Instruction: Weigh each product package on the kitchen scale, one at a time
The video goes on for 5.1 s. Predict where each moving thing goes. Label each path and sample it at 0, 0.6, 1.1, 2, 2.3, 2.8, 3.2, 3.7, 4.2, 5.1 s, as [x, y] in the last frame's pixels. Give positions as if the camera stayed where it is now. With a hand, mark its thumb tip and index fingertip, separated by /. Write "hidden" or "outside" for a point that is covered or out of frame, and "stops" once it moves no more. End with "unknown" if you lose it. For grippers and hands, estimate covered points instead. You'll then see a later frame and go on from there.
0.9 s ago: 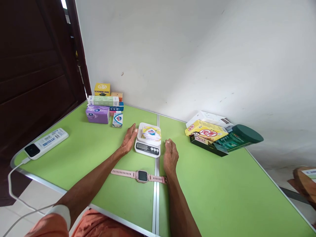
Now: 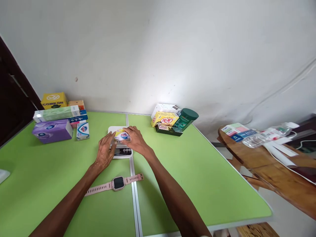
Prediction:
yellow soap box: [122, 136] [190, 145] [186, 138] [188, 140] stops
white and blue soap box: [82, 130] [82, 130] [82, 130] [82, 130] [84, 131] [84, 140] [106, 134] [122, 135] stops
left hand: [115, 142]/[116, 133] [118, 147]/[117, 139] [111, 146]/[112, 139] [89, 141]/[78, 133] [91, 141]/[81, 130] [86, 149]/[80, 139] [104, 142]/[101, 131] [123, 142]/[116, 127] [98, 132]/[102, 132] [106, 137]/[108, 132]
right hand: [121, 142]/[121, 130] [188, 145]/[191, 143] [184, 137]/[187, 139] [86, 129]/[89, 122] [86, 127]/[86, 128] [84, 137]/[85, 137] [106, 133]/[109, 129] [128, 135]/[129, 131] [136, 136]/[131, 135] [135, 137]/[132, 133]

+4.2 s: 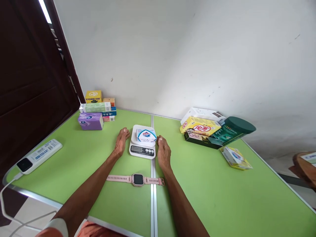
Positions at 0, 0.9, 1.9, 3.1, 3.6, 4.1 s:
white and blue soap box: [146, 136] [146, 136] [191, 152] hidden [240, 153] [240, 153]
purple tissue pack: [91, 121] [91, 121] [91, 121] [91, 121] [96, 122] [99, 120]
left hand: [125, 128]/[127, 128] [131, 133]/[133, 129] [177, 158]/[178, 140] [116, 129]/[112, 123] [82, 118]/[88, 120] [89, 119]/[90, 116]
right hand: [161, 138]/[156, 136] [160, 138]/[157, 135] [192, 156]/[198, 152] unknown

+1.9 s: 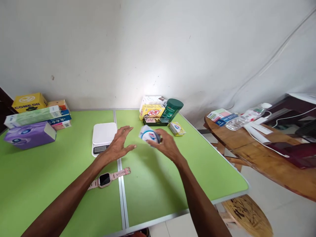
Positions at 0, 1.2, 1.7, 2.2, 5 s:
white and blue soap box: [149, 136] hidden [179, 125] stops
purple tissue pack: [31, 135] [31, 135] [43, 136] [43, 133] [103, 128]
left hand: [135, 146]/[134, 130] [69, 138]/[63, 132] [15, 137]/[30, 137] [23, 137]/[29, 131] [94, 135]/[91, 125]

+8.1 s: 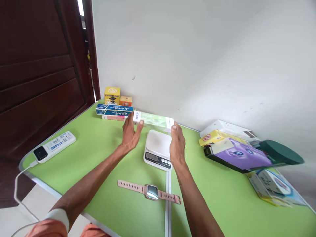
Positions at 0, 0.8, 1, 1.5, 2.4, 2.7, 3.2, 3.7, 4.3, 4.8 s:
light green toothpaste box: [154, 120] [162, 140] [162, 140] [162, 140] [162, 137] [203, 158] [223, 177] [226, 171] [229, 171] [229, 171]
left hand: [141, 119]/[135, 111] [147, 137]/[141, 127] [146, 135]/[141, 128] [145, 136]/[141, 129] [154, 141]/[149, 128] [200, 168]/[181, 143] [227, 190]/[208, 165] [238, 199]/[218, 169] [213, 171]/[203, 152] [102, 90]/[95, 90]

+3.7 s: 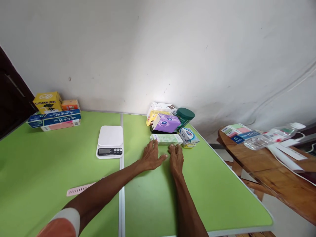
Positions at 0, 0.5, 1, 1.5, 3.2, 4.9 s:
blue toothpaste box: [55, 117] [55, 117] [55, 117] [60, 119] [82, 130] [111, 133]
pink toothpaste box: [61, 125] [61, 125] [61, 125] [67, 127] [61, 137] [61, 137]
yellow COME ON box: [47, 102] [47, 102] [47, 102] [54, 105] [46, 117] [46, 117]
small orange box: [70, 105] [70, 105] [70, 105] [74, 107] [73, 118] [73, 118]
left hand: [166, 156]/[157, 140] [140, 143]/[138, 132] [31, 101]/[22, 103] [51, 96]/[54, 100] [61, 128]/[58, 125] [84, 133]/[89, 131]
right hand: [171, 143]/[174, 142] [159, 142]/[159, 140] [78, 107]/[81, 109] [69, 103]/[76, 105] [101, 130]/[110, 122] [132, 137]/[131, 133]

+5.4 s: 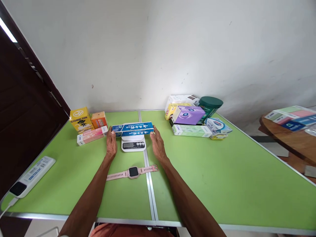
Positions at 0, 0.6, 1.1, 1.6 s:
blue toothpaste box: [132, 129] [159, 120] [198, 126] [194, 125]
left hand: [113, 131]/[111, 127] [142, 121]/[131, 117] [185, 127]/[170, 119] [185, 130]/[167, 119]
right hand: [152, 131]/[149, 126] [185, 125]/[180, 118] [222, 126]/[225, 125] unknown

